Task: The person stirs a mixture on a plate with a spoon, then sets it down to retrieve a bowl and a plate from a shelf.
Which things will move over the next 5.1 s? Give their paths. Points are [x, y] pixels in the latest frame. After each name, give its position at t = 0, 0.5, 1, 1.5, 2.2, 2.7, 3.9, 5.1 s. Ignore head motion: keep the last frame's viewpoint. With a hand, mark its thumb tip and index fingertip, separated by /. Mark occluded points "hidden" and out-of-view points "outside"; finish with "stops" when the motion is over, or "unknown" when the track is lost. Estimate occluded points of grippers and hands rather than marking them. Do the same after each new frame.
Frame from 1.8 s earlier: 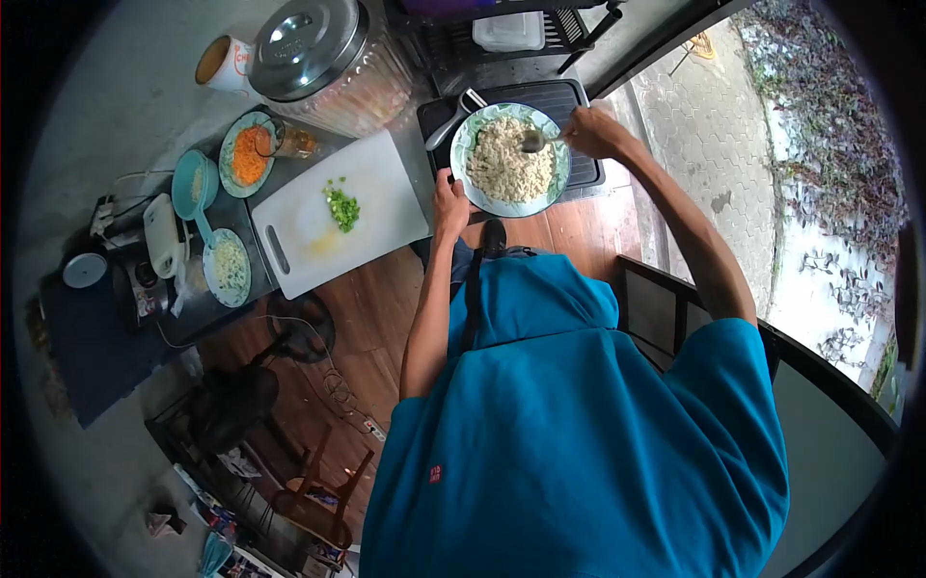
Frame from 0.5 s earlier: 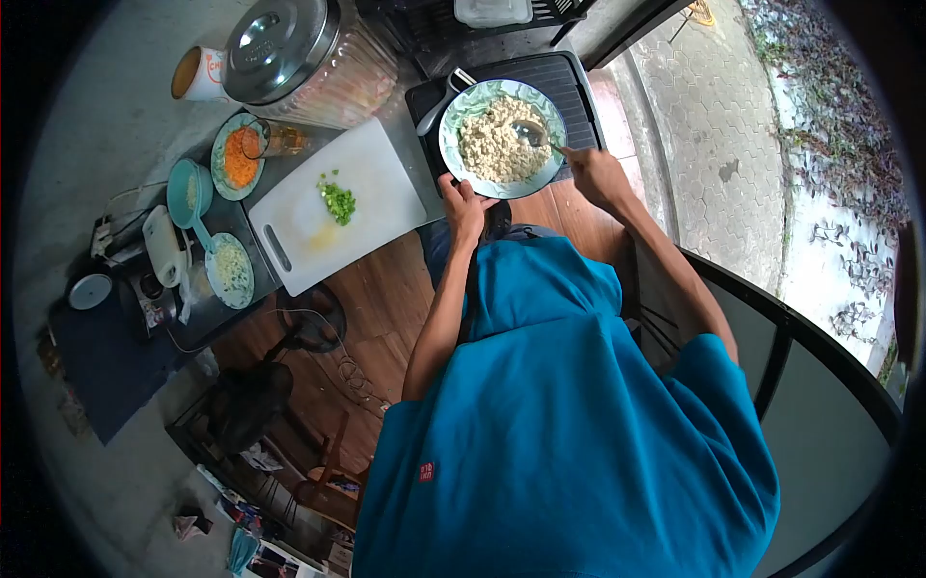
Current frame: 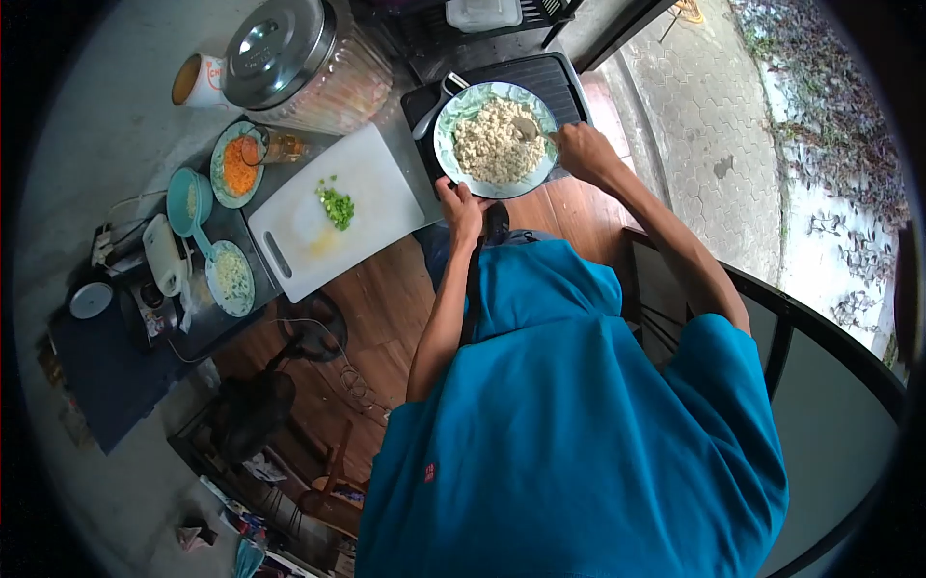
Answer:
metal spoon: [538, 133] [557, 108] [524, 111] [507, 120] [515, 148] [495, 164] [535, 151] [531, 157]
left hand: [463, 185]/[458, 180] [465, 183]/[459, 178] [465, 181]/[456, 173] [456, 171]/[454, 162] [467, 176]/[463, 168] [466, 176]/[461, 170] [469, 185]/[461, 180] [492, 185]/[477, 173]
right hand: [564, 145]/[567, 146] [581, 122]/[581, 123] [547, 122]/[535, 112] [533, 128]/[517, 119] [546, 166]/[541, 161] [533, 187]/[519, 174] [566, 168]/[567, 171] [548, 173]/[546, 171]

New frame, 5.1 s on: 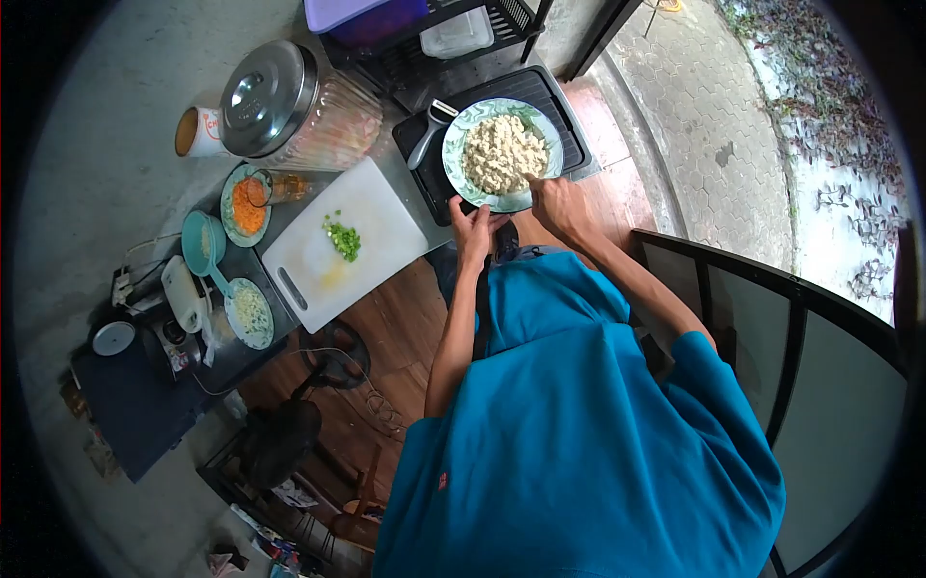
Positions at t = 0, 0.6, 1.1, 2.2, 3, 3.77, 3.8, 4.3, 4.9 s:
metal spoon: [521, 173] [533, 157] [553, 154] [522, 173] [545, 150] [501, 182] stops
left hand: [487, 206]/[472, 195] [489, 206]/[450, 186] [493, 206]/[456, 184] [503, 207]/[465, 188] [483, 205]/[471, 190] [478, 206]/[475, 198] [477, 207]/[474, 199] [478, 206]/[475, 199] [477, 215]/[473, 207]
right hand: [539, 187]/[537, 186] [553, 177]/[544, 165] [577, 175]/[566, 166] [539, 190]/[534, 183] [573, 164]/[581, 169] [536, 195]/[539, 195] [536, 195]/[539, 195] [521, 201]/[525, 201] [524, 190]/[526, 195]

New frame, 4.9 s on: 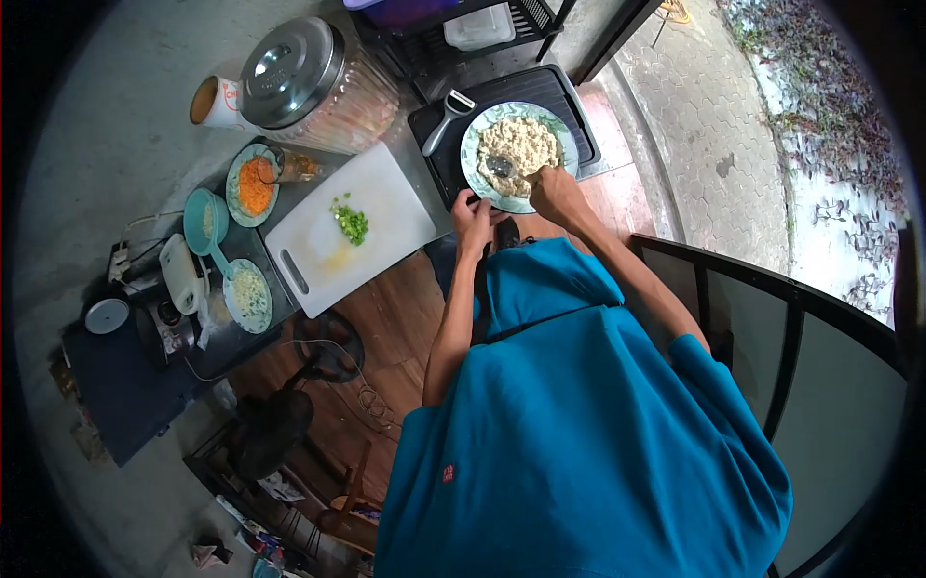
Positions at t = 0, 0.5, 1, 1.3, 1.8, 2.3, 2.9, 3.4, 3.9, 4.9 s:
metal spoon: [514, 173] [527, 135] [543, 135] [546, 130] [553, 153] [558, 172] [558, 172] hidden hidden hidden
green-rimmed plate of crumbly mixture: [519, 156] [515, 155] [512, 154] [513, 154] [512, 155] [501, 156] stops
left hand: [488, 204]/[484, 197] [479, 193]/[477, 186] [473, 189]/[472, 181] [472, 187]/[471, 179] [471, 190]/[461, 182] [409, 300]/[417, 299] [360, 424]/[350, 414] [376, 387]/[368, 379] [383, 364]/[375, 357] [275, 318]/[260, 321]
right hand: [536, 181]/[538, 187] [556, 151]/[552, 147] [576, 155]/[558, 140] [581, 151]/[566, 136] [574, 156]/[573, 134] [572, 203]/[594, 186] [392, 382]/[392, 368] [417, 368]/[424, 357] [397, 351]/[402, 340] [394, 358]/[396, 337]

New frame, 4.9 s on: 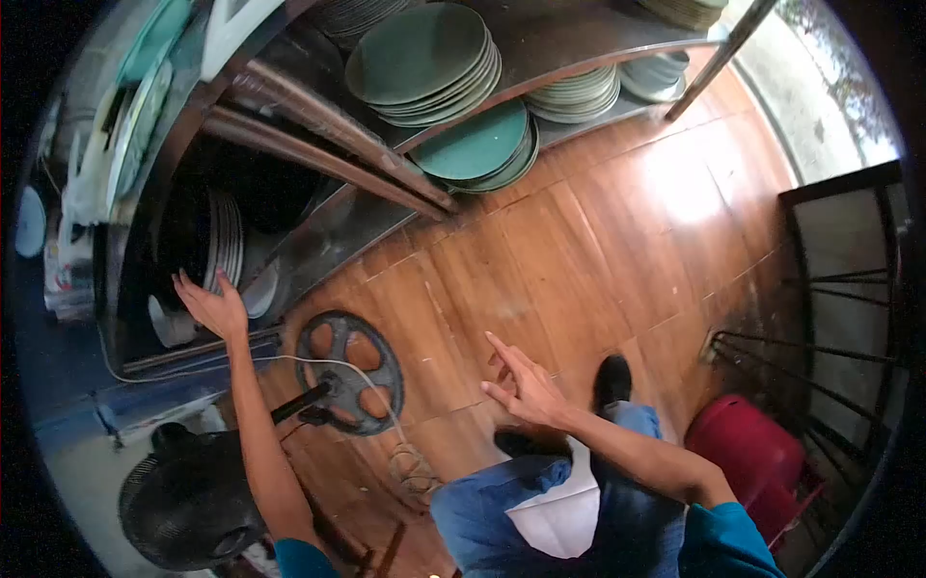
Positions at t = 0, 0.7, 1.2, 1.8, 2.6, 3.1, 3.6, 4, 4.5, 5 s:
deep pale gray bowl: [218, 148] [218, 148] [218, 148] [225, 205] [264, 337] [358, 462] [324, 490] [247, 532] outside hidden
left hand: [211, 269]/[179, 268] [465, 411]/[457, 398] [479, 416]/[467, 404] [475, 425]/[465, 417] [407, 513]/[416, 490] [354, 499]/[358, 480] [335, 535]/[324, 511] [247, 565]/[274, 530] outside unknown
right hand: [488, 387]/[493, 333] [495, 369]/[497, 331] [259, 106]/[270, 98] [243, 119]/[239, 104] [295, 375]/[297, 296] [418, 483]/[382, 413] [274, 502]/[216, 436] [297, 567]/[262, 537] outside unknown

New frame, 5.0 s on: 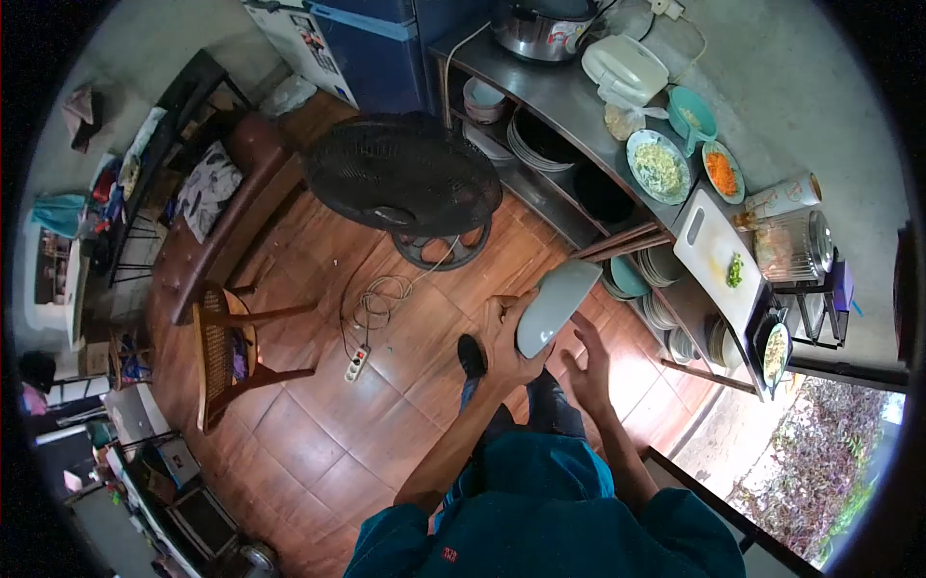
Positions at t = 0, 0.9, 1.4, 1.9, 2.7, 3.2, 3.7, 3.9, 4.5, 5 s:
deep pale gray bowl: [557, 306] [538, 390] [539, 479] [507, 483] [559, 447] [558, 285] [580, 198] [575, 194] hidden hidden
left hand: [556, 334]/[532, 291] [519, 379]/[520, 362] [542, 470]/[541, 456] [521, 482]/[518, 471] [565, 442]/[558, 432] [547, 288]/[540, 281] [579, 207]/[573, 205] [583, 194]/[576, 190] [577, 187]/[572, 188] [566, 224]/[563, 228]
right hand: [565, 350]/[570, 319] [573, 405]/[562, 395] [556, 502]/[572, 489] [492, 510]/[494, 501] [478, 515]/[481, 513] [544, 459]/[543, 454] [565, 416]/[565, 413] [574, 403]/[571, 405] [572, 412]/[562, 418] [589, 399]/[580, 403]

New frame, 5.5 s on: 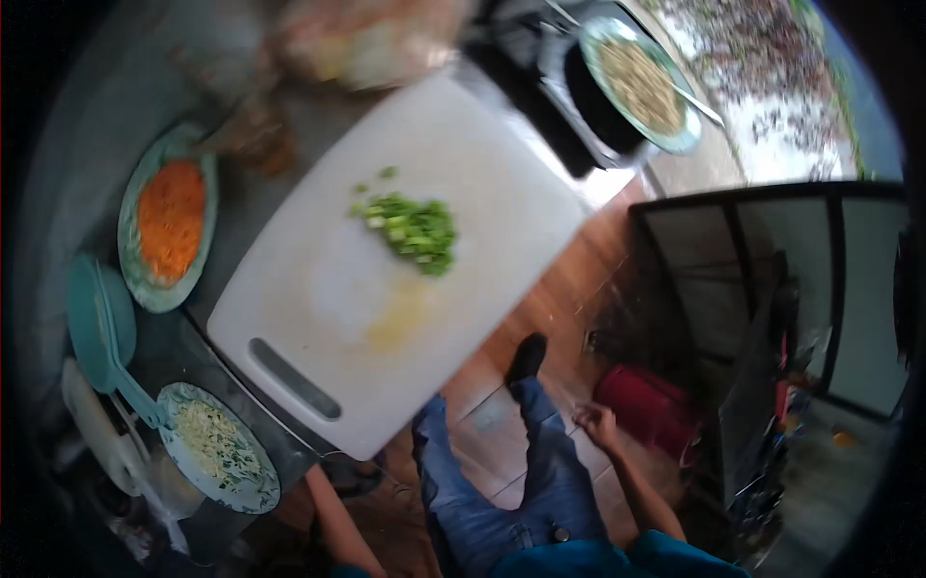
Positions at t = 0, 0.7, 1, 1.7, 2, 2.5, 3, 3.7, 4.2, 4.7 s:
shallow pale gray bowl: [522, 166] [522, 166] [522, 166] [529, 157] [545, 173] [580, 230] [628, 270] [721, 308] [715, 337] [655, 367]
left hand: [315, 434]/[320, 432] [583, 339]/[579, 344] [586, 329]/[578, 323] [587, 312]/[575, 309] [584, 307]/[577, 305] [581, 308]/[571, 300] [596, 299]/[582, 299] [743, 282]/[720, 277] [748, 319]/[728, 314] [677, 344]/[651, 347]
right hand: [577, 416]/[578, 407] [586, 248]/[580, 244] [553, 170]/[556, 175] [548, 172]/[552, 165] [569, 193]/[569, 184] [603, 254]/[608, 238] [652, 294]/[655, 281] [750, 336]/[744, 312] [747, 354]/[739, 353] [695, 384]/[685, 357]

